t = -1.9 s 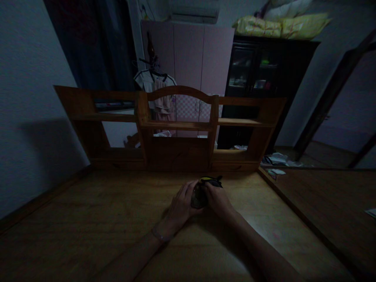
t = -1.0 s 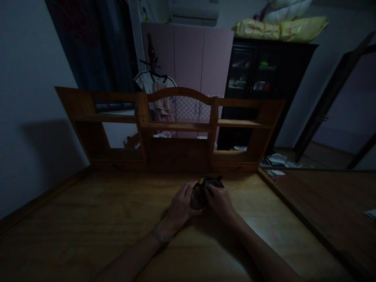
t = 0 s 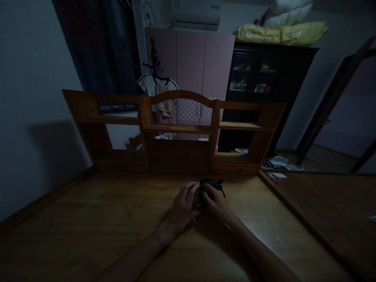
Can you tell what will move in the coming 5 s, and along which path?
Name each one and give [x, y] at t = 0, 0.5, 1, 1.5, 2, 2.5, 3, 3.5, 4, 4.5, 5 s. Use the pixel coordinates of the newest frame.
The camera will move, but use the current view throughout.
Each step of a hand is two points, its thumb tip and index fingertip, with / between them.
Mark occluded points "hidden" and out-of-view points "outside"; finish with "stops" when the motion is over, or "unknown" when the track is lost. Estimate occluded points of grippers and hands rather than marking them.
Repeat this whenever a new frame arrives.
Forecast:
small clear glass jar: [197, 197] [197, 196] [196, 194] [197, 195] [197, 196] [194, 193] [190, 190] [192, 192] [194, 194] [195, 196] [196, 199]
dark gray and yellow cloth: [211, 187] [209, 188] [208, 188] [210, 189] [212, 196] [211, 197] [211, 197] [210, 196] [208, 194] [207, 193] [207, 187]
left hand: [199, 206]/[200, 185] [199, 204]/[197, 183] [198, 203]/[196, 182] [202, 204]/[197, 182] [204, 206]/[197, 183] [200, 202]/[192, 181] [197, 197]/[187, 179] [198, 201]/[191, 180] [199, 203]/[194, 181] [201, 205]/[197, 183] [203, 208]/[198, 185]
right hand: [204, 192]/[200, 188] [203, 191]/[203, 196] [202, 193]/[203, 199] [203, 192]/[200, 190] [209, 186]/[201, 190] [210, 185]/[205, 195] [210, 188]/[204, 187] [204, 191]/[200, 186] stops

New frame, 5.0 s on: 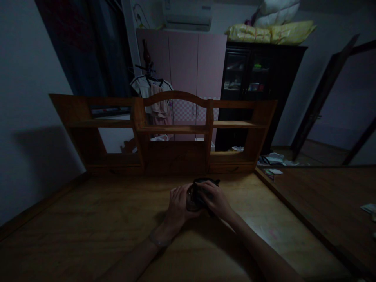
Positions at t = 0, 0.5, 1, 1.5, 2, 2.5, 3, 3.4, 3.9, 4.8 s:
small clear glass jar: [193, 199] [195, 202] [190, 195] [189, 195] [190, 195] [193, 199] [194, 204] [196, 207] stops
dark gray and yellow cloth: [203, 187] [206, 188] [207, 198] [207, 199] [207, 198] [206, 196] [205, 196] [205, 195] [205, 195] [205, 192]
left hand: [200, 208]/[194, 185] [202, 213]/[197, 187] [200, 202]/[190, 183] [198, 200]/[189, 182] [198, 201]/[191, 184] [202, 208]/[196, 188] [204, 216]/[198, 189] [205, 218]/[200, 190] stops
right hand: [202, 192]/[196, 184] [202, 196]/[195, 189] [202, 188]/[198, 190] [203, 188]/[198, 191] [202, 189]/[198, 190] [202, 193]/[196, 190] [202, 195]/[196, 190] [201, 198]/[197, 191] stops

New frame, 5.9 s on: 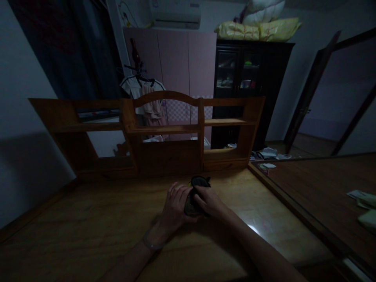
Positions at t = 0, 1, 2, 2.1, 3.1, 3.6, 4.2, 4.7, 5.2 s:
left hand: [199, 215]/[194, 189] [199, 210]/[192, 187] [197, 208]/[191, 186] [197, 208]/[192, 186] [195, 208]/[193, 187] [193, 204]/[187, 184] [193, 206]/[192, 186] [194, 206]/[187, 187] [194, 207]/[187, 189]
right hand: [195, 195]/[192, 194] [197, 190]/[194, 189] [191, 192]/[187, 186] [192, 192]/[187, 189] [197, 193]/[196, 190] [197, 190]/[190, 185] [194, 194]/[189, 183] [193, 193]/[192, 186] [191, 196]/[190, 188]

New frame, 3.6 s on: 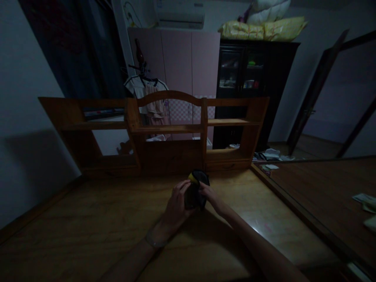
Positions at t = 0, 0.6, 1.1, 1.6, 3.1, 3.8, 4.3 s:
right hand: [200, 189]/[193, 185] [197, 193]/[192, 182] [196, 192]/[195, 186] [194, 195]/[193, 188] [198, 192]/[192, 185] [202, 190]/[197, 190] [199, 188]/[195, 188]

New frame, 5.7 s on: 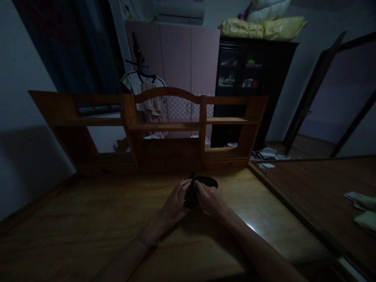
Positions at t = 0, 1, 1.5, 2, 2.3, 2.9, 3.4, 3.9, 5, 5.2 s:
left hand: [193, 203]/[192, 182] [190, 197]/[185, 183] [192, 198]/[192, 181] [194, 201]/[191, 183] [193, 200]/[191, 182] [196, 202]/[193, 181] [193, 202]/[193, 181] [195, 202]/[192, 183] stops
right hand: [199, 191]/[193, 182] [194, 189]/[190, 185] [199, 187]/[195, 180] [197, 186]/[194, 182] [195, 189]/[192, 188] [197, 189]/[194, 183] [198, 189]/[199, 189] stops

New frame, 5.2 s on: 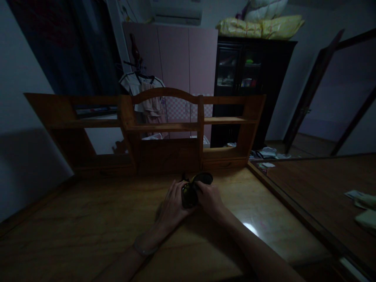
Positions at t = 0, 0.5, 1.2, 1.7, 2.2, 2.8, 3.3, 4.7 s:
left hand: [196, 206]/[188, 184] [194, 203]/[186, 183] [192, 198]/[183, 180] [193, 200]/[186, 181] [194, 205]/[192, 185] stops
right hand: [198, 188]/[195, 188] [199, 184]/[197, 185] [198, 185]/[195, 176] [194, 188]/[192, 178] [195, 194]/[190, 184] [195, 190]/[192, 190] [198, 192]/[193, 190] [193, 189]/[191, 181]

